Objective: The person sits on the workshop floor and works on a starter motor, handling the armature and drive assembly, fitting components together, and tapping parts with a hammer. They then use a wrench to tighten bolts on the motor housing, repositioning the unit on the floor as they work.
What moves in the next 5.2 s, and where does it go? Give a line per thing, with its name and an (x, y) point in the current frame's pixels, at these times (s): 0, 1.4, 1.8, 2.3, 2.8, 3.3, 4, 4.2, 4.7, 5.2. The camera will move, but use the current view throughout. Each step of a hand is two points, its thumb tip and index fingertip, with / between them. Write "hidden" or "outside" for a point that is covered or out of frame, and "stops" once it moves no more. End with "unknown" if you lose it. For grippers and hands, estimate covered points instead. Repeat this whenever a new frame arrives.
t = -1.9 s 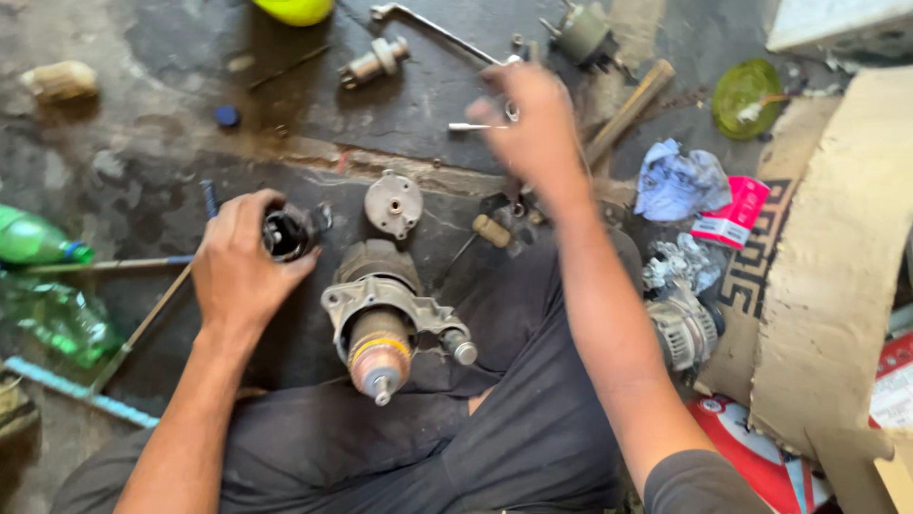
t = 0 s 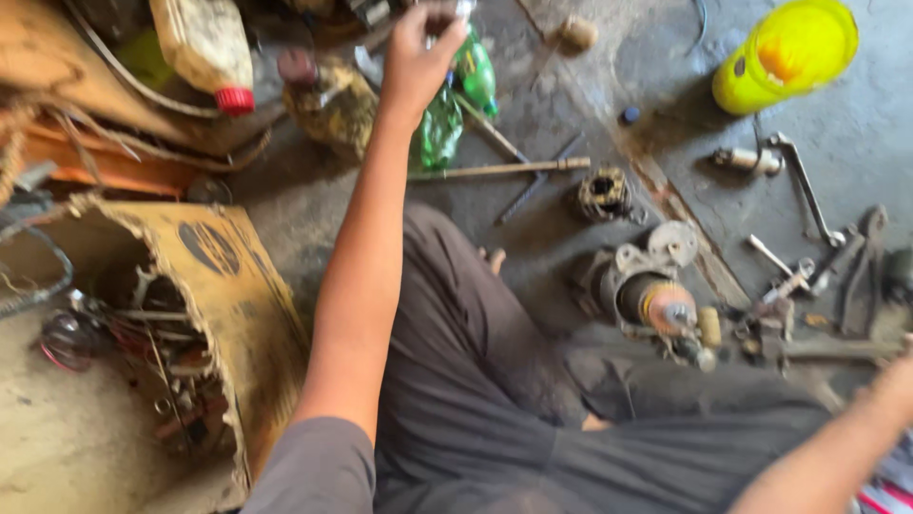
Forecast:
olive-green cylindrical starter solenoid: (899, 274) (899, 274) (899, 274) (899, 274) (899, 274) (899, 274) (906, 274) (894, 272) outside (748, 262)
wooden-handled hammer: (827, 350) (827, 350) (827, 350) (827, 350) (891, 380) (904, 387) (892, 383) stops
left hand: (476, 7)/(468, 4) (607, 506)/(602, 480) (507, 392)/(512, 355) (514, 398)/(494, 299) (497, 281)/(474, 229) (482, 223)/(480, 203) (724, 210)/(723, 171) (677, 173)/(669, 147) (670, 144)/(670, 123) (535, 1)/outside

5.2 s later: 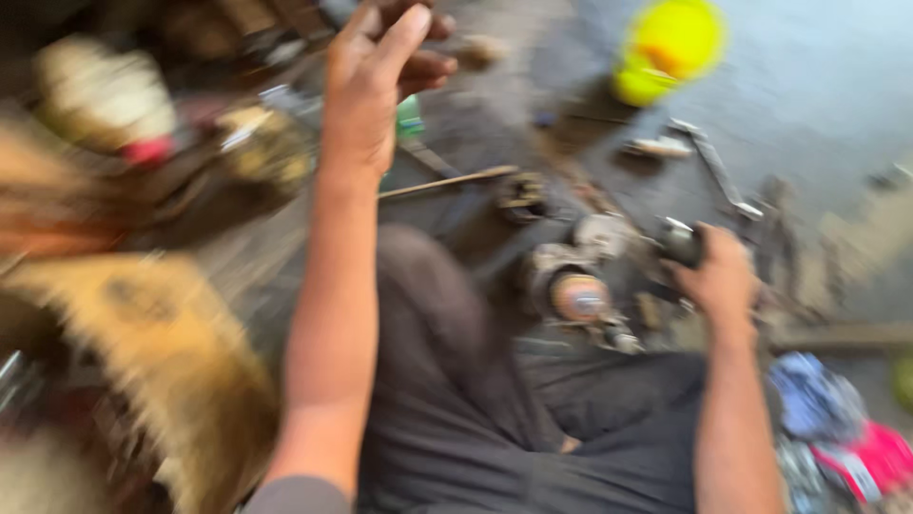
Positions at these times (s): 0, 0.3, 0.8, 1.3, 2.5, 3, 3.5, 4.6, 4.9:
olive-green cylindrical starter solenoid: (680, 243) (699, 231) (720, 301) (746, 387) (626, 278) (578, 278) (578, 278) hidden hidden
crushed green plastic bottle: (366, 153) (366, 153) (359, 153) (384, 93) (359, 156) stops
black cylindrical field housing with brush plate: (522, 197) (522, 197) (522, 197) (522, 197) (516, 194) (502, 152) (522, 173) stops
left hand: (408, 30)/(420, 16) (294, 235)/(298, 242) (379, 179)/(356, 162) (425, 116)/(364, 79) (489, 218)/(516, 173) (501, 187)/(519, 141) (505, 190)/(519, 139) (603, 348)/(608, 311) (611, 345)/(608, 309)
right hand: (662, 261)/(694, 223) (681, 241)/(736, 213) (741, 316)/(783, 319) (720, 357)/(749, 354) (609, 283)/(637, 303) (744, 500)/(807, 509) outside (619, 355)/(668, 324) (603, 315)/(617, 298)

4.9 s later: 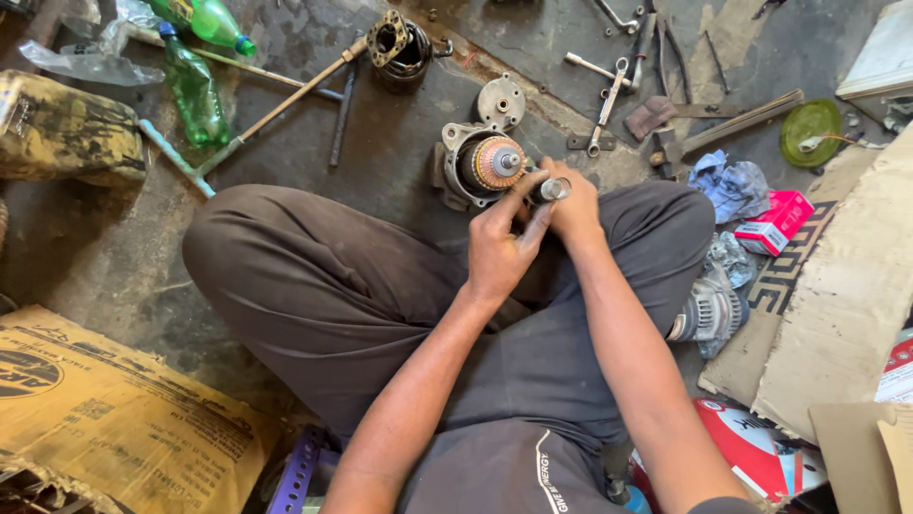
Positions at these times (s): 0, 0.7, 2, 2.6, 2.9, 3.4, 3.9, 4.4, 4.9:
olive-green cylindrical starter solenoid: hidden (715, 247) (653, 224) (693, 216) (653, 177) (598, 185) (585, 189) stops
left hand: (553, 204)/(539, 169) (558, 206)/(550, 168) (548, 203)/(541, 167) (559, 204)/(548, 168) (562, 206)/(553, 167) (566, 211)/(556, 165) (570, 216)/(552, 160) (554, 235)/(530, 210) (544, 221)/(548, 207)
right hand: (534, 185)/(541, 164) (725, 263)/(722, 214) (602, 227)/(676, 188) (687, 214)/(715, 149) (631, 207)/(702, 150) (571, 211)/(652, 174) (562, 207)/(640, 174) (555, 209)/(621, 162) (561, 211)/(620, 162)

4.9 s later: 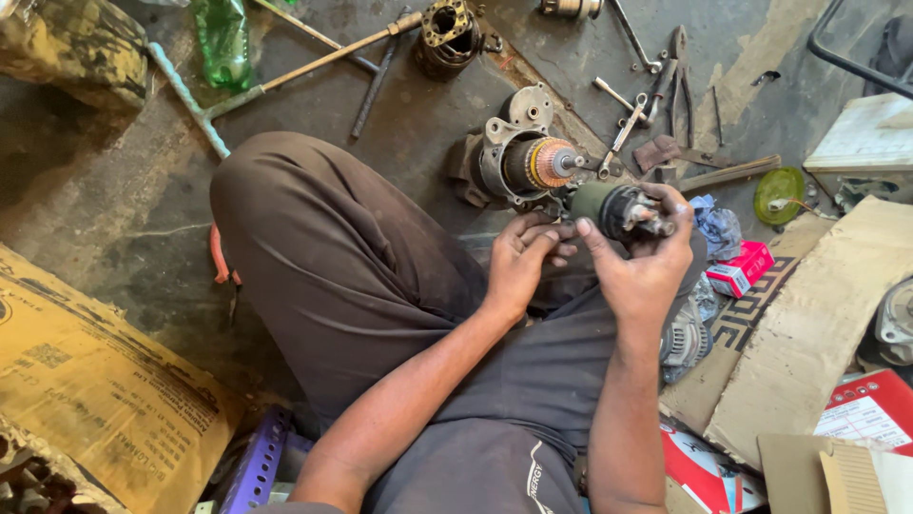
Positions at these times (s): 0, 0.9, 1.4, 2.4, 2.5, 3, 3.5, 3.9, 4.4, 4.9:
olive-green cylindrical starter solenoid: (609, 208) (616, 208) (591, 215) (558, 195) (558, 197) (543, 192) (535, 182) (537, 184) (536, 180) (564, 198)
starter motor housing with copper armature: (521, 164) (524, 163) (511, 164) (495, 165) (495, 162) (495, 154) (494, 151) (494, 149) (494, 150) (510, 161)
black smartphone: hidden hidden hidden outside outside (831, 350) (743, 399) (601, 415) (587, 405) (623, 405)
left hand: (549, 232)/(552, 219) (564, 244)/(548, 223) (556, 221)/(575, 167) (561, 218)/(555, 164) (560, 219)/(555, 166) (561, 209)/(551, 164) (558, 202)/(540, 154) (557, 204)/(542, 154) (559, 203)/(541, 152) (545, 221)/(550, 156)
right hand: (581, 223)/(644, 186) (587, 227)/(654, 190) (557, 224)/(621, 191) outside outside (814, 384)/(777, 311) (717, 426)/(703, 369) (631, 419)/(591, 393) (603, 405)/(606, 416) (570, 217)/(579, 156)

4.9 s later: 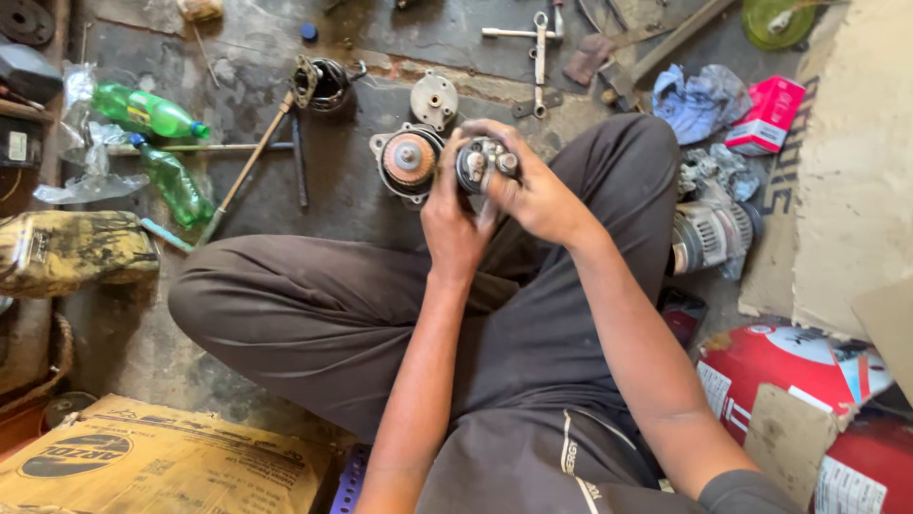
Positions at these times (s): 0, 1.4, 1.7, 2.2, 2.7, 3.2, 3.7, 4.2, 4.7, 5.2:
olive-green cylindrical starter solenoid: (484, 164) hidden hidden hidden hidden hidden hidden hidden hidden (418, 166)
starter motor housing with copper armature: (414, 161) (400, 164) (392, 160) (397, 151) (407, 143) (342, 147) (351, 145) (355, 148) (369, 149) (435, 169)
left hand: (494, 190)/(454, 134) (477, 181)/(479, 166) (468, 188)/(480, 169) (455, 192)/(482, 168) (426, 188)/(436, 169) (417, 192)/(422, 170) (425, 186)/(429, 176) (427, 199)/(445, 159) (440, 180)/(430, 171) (432, 174)/(420, 136)
right hand: (480, 183)/(468, 123) (471, 203)/(473, 165) (462, 206)/(468, 174) (449, 202)/(452, 147) (435, 207)/(440, 157) (423, 206)/(428, 159) (434, 202)/(441, 141) (408, 201)/(411, 183) (419, 176)/(428, 163) (416, 183)/(417, 141)

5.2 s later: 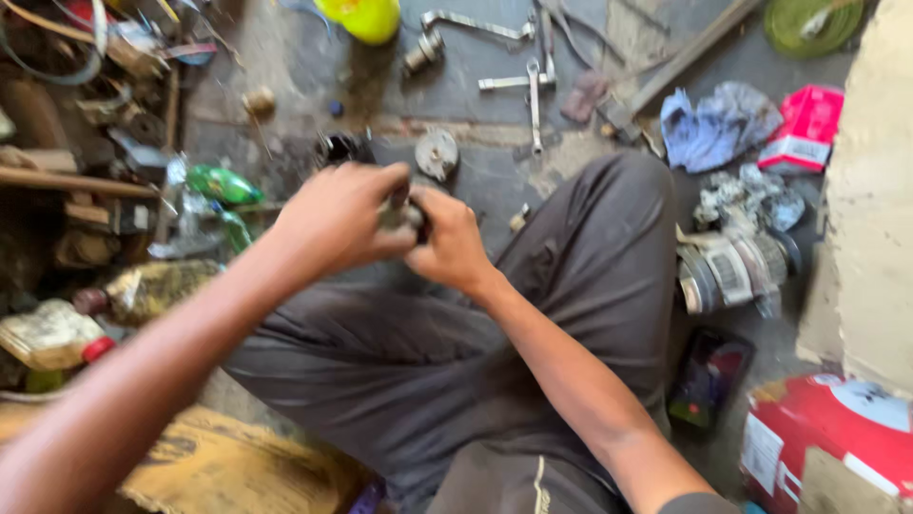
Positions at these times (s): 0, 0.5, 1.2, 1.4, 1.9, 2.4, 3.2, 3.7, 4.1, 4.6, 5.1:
olive-green cylindrical starter solenoid: (398, 217) (381, 214) (388, 225) (376, 224) (359, 226) (352, 245) (348, 250) (363, 246) (369, 227) (371, 230) (396, 221)
starter motor housing with copper armature: (414, 218) (407, 207) (418, 204) (416, 205) (410, 200) (402, 203) (388, 198) (398, 203) (404, 195) (403, 203) (418, 204)
wooden-handled hammer: (675, 69) (675, 69) (675, 69) (675, 69) (675, 69) (680, 66) (508, 169) (517, 209) (569, 177) (632, 114) (736, 164)
left hand: (406, 224)/(396, 191) (393, 231)/(395, 181) (389, 256)/(416, 197) (380, 255)/(409, 198) (366, 263)/(386, 207) (365, 269)/(376, 213) (365, 271)/(375, 213) (373, 270)/(387, 209) (379, 249)/(396, 186) (379, 257)/(399, 193) (396, 249)/(424, 191)
right hand: (401, 230)/(399, 195) (404, 229)/(397, 164) (507, 169)/(506, 141) (489, 168)/(488, 169) (501, 158)/(507, 149) (671, 105)/(661, 69) (488, 139)/(484, 162) (501, 164)/(499, 193) (575, 111)/(566, 143) (599, 98)/(616, 89) (661, 117)/(692, 109)

